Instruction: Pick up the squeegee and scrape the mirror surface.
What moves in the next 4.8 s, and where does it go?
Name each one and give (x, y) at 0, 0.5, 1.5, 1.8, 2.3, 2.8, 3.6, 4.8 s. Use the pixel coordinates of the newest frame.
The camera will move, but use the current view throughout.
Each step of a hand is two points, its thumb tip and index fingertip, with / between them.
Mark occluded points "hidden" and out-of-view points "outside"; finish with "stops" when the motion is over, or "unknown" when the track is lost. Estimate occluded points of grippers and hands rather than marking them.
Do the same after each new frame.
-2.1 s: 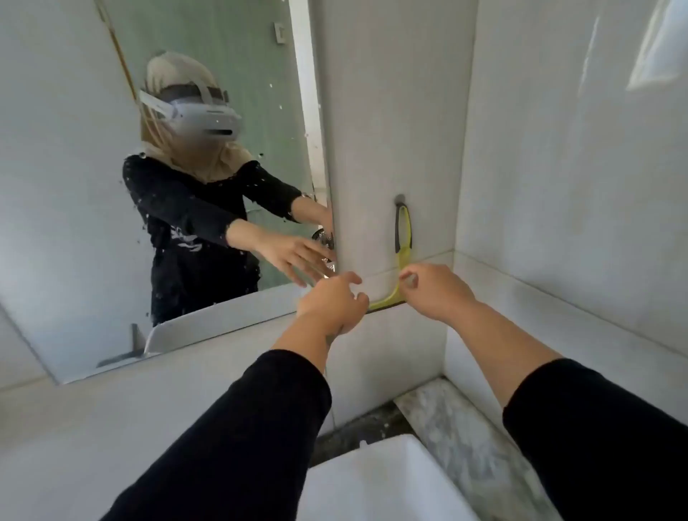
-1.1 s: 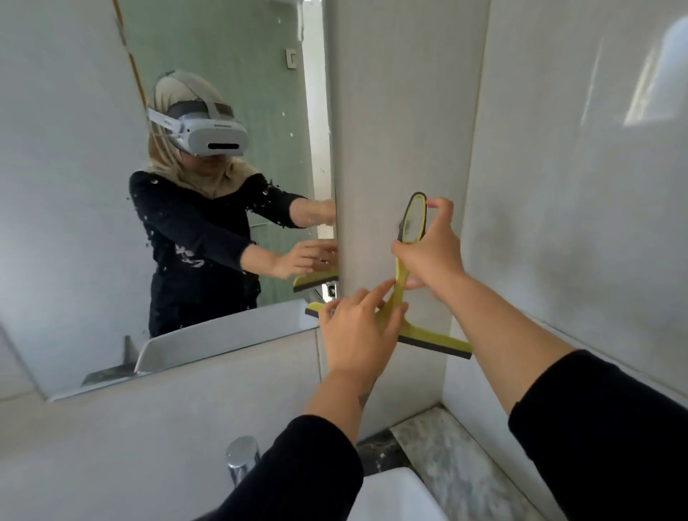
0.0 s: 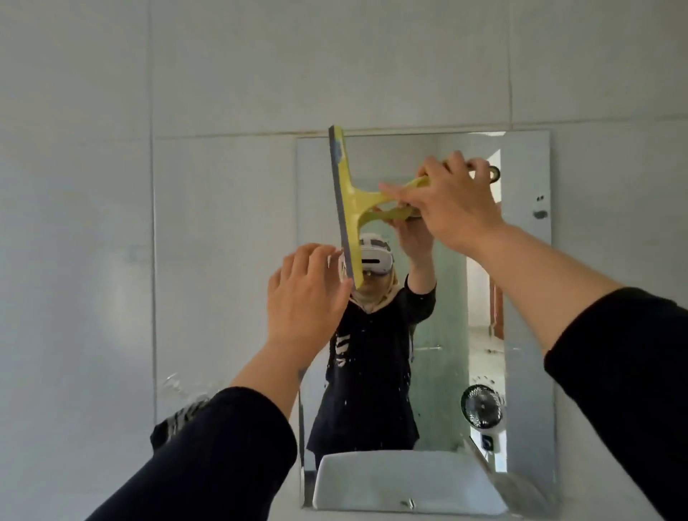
yellow squeegee: (376, 199) (328, 135) (463, 145) (500, 150) (542, 161) (522, 185) (410, 210) (387, 232)
left hand: (349, 278)/(333, 251) (365, 259)/(328, 218) (420, 278)/(383, 226) (422, 283)/(383, 227) (424, 281)/(384, 227) (420, 281)/(382, 229) (372, 313)/(347, 266) (370, 315)/(334, 266)
right hand: (416, 191)/(379, 176) (356, 136)/(322, 112) (512, 147)/(465, 122) (541, 158)/(501, 128) (569, 185)/(548, 146) (513, 202)/(522, 170) (394, 224)/(416, 197) (406, 251)/(382, 217)

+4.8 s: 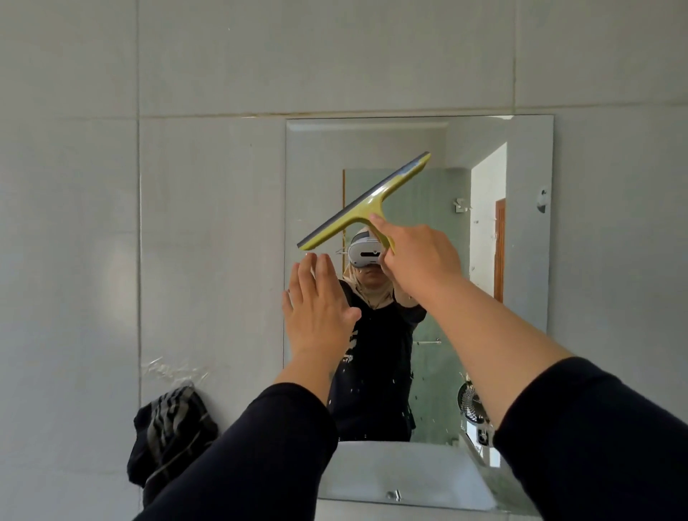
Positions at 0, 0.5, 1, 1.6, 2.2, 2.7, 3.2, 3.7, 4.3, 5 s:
yellow squeegee: (375, 218) (451, 224) (512, 246) (477, 279) (380, 292) (362, 317) (432, 317) (480, 330) (463, 359) (401, 370)
left hand: (357, 304)/(320, 253) (383, 286)/(351, 236) (389, 294)/(359, 236) (375, 288)/(344, 233) (329, 264)/(307, 233) (345, 282)/(325, 251) (378, 302)/(360, 257) (371, 307)/(358, 259) (369, 296)/(358, 261) (318, 302)/(308, 268)
right hand: (394, 239)/(370, 203) (473, 250)/(447, 212) (519, 280)/(511, 235) (458, 303)/(477, 270) (371, 322)/(386, 282) (397, 344)/(358, 303) (465, 340)/(425, 302) (490, 367)/(479, 317) (446, 398)/(463, 351) (376, 410)/(402, 362)

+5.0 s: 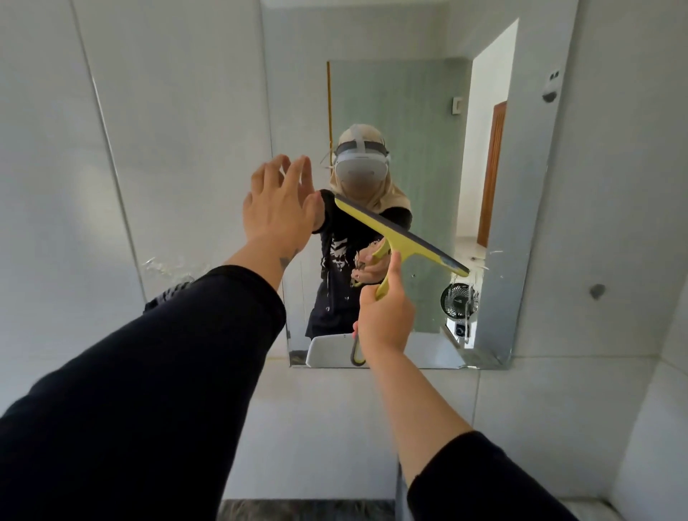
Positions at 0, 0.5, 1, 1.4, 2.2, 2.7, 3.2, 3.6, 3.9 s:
yellow squeegee: (396, 255) (348, 265) (341, 283) (402, 280) (469, 303) (454, 336) (373, 349) (353, 356) (355, 364)
left hand: (311, 191)/(298, 154) (305, 202)/(289, 166) (320, 223)/(302, 187) (364, 239)/(349, 197) (381, 251)/(357, 198) (366, 249)/(355, 201) (324, 264)/(317, 218) (341, 284)/(319, 229) (350, 299)/(323, 245)
right hand: (372, 291)/(397, 248) (341, 299)/(349, 255) (379, 307)/(337, 266) (438, 304)/(396, 267) (476, 343)/(470, 295) (442, 370)/(454, 328) (360, 383)/(372, 341) (352, 388)/(357, 343) (378, 401)/(356, 352)

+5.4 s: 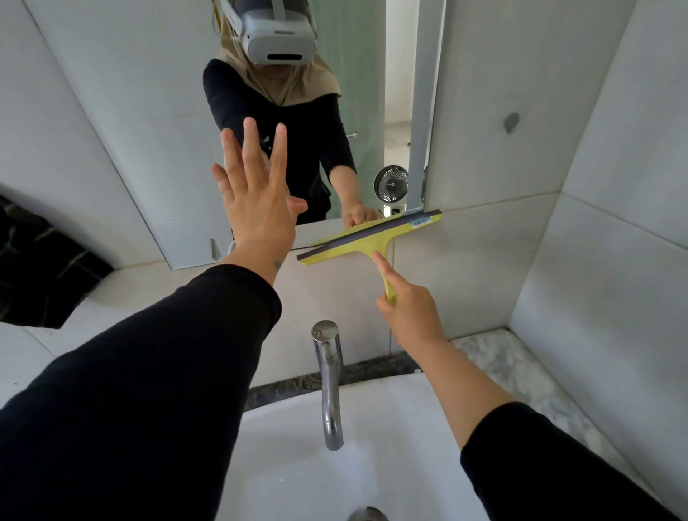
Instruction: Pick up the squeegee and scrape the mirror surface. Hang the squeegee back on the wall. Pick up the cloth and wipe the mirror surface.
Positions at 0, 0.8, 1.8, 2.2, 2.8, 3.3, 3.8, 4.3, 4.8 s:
yellow squeegee: (376, 255) (431, 309) (464, 264) (510, 219) (503, 211) (478, 217) (478, 217) hidden hidden
black checked cloth: (41, 269) (41, 269) (41, 269) (41, 269) (41, 269) (41, 269) (41, 269) (27, 256) outside
left hand: (301, 201)/(276, 128) (405, 236)/(389, 190) (386, 227)/(381, 221) (431, 268)/(443, 246) (443, 278)/(452, 238) (385, 257)/(396, 223) outside outside outside
right hand: (384, 292)/(377, 245) (458, 318)/(431, 291) (509, 200)/(543, 193) (497, 148)/(522, 125) (494, 152)/(512, 131) (420, 169)/(439, 126) (29, 179)/(18, 129) outside outside

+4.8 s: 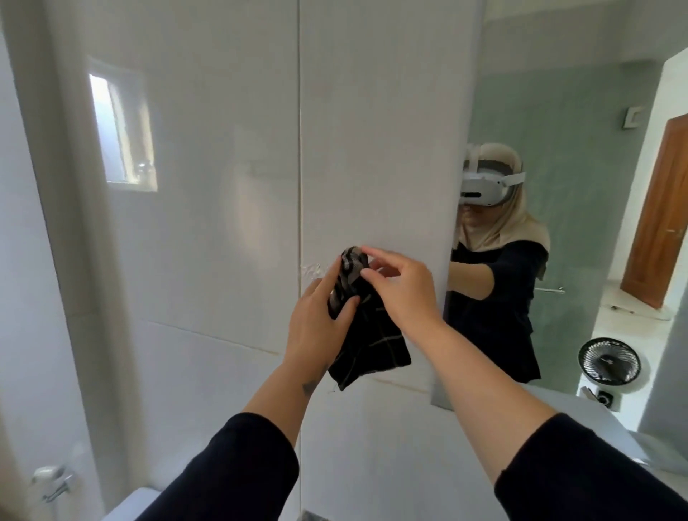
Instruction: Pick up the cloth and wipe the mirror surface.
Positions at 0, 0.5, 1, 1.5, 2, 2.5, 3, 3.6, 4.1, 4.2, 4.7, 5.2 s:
black checked cloth: (363, 322) (508, 220) (523, 34) (516, 35) outside outside (671, 59) (504, 129) outside outside outside (601, 181)
left hand: (354, 295)/(341, 251) (539, 180)/(523, 117) (507, 158)/(485, 101) (525, 178)/(476, 109) (575, 168)/(524, 91) (575, 186)/(528, 99) (563, 181)/(511, 117) (514, 242)/(479, 175) (543, 166)/(527, 100) (552, 153)/(539, 82) (546, 157)/(539, 81) (549, 122)/(543, 71)
right hand: (365, 269)/(359, 243) (558, 145)/(577, 80) outside (497, 5)/outside outside outside (665, 2)/outside (482, 110)/(469, 59) outside outside outside (593, 155)/(616, 100)

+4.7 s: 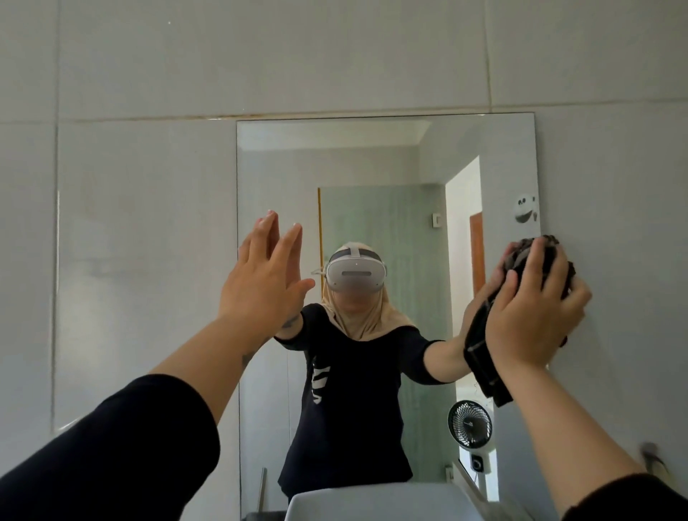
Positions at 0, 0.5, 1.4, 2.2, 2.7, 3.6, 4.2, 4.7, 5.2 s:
black checked cloth: (516, 314) (373, 290) (387, 344) (475, 391) (317, 397) (461, 445) (487, 515) (310, 511) outside
left hand: (313, 280)/(292, 219) (299, 254)/(289, 213) (340, 284)/(332, 238) (350, 302)/(336, 244) (298, 304)/(295, 263) (315, 402)/(306, 351) (315, 404)/(306, 352) (235, 474)/(228, 420) outside/(137, 512)
right hand: (525, 271)/(549, 244) (346, 278)/(346, 238) (359, 338)/(340, 303) (456, 363)/(463, 328) (298, 397)/(274, 360) (433, 425)/(423, 392) (480, 477)/(495, 445) (297, 501)/(269, 472) outside/(157, 505)

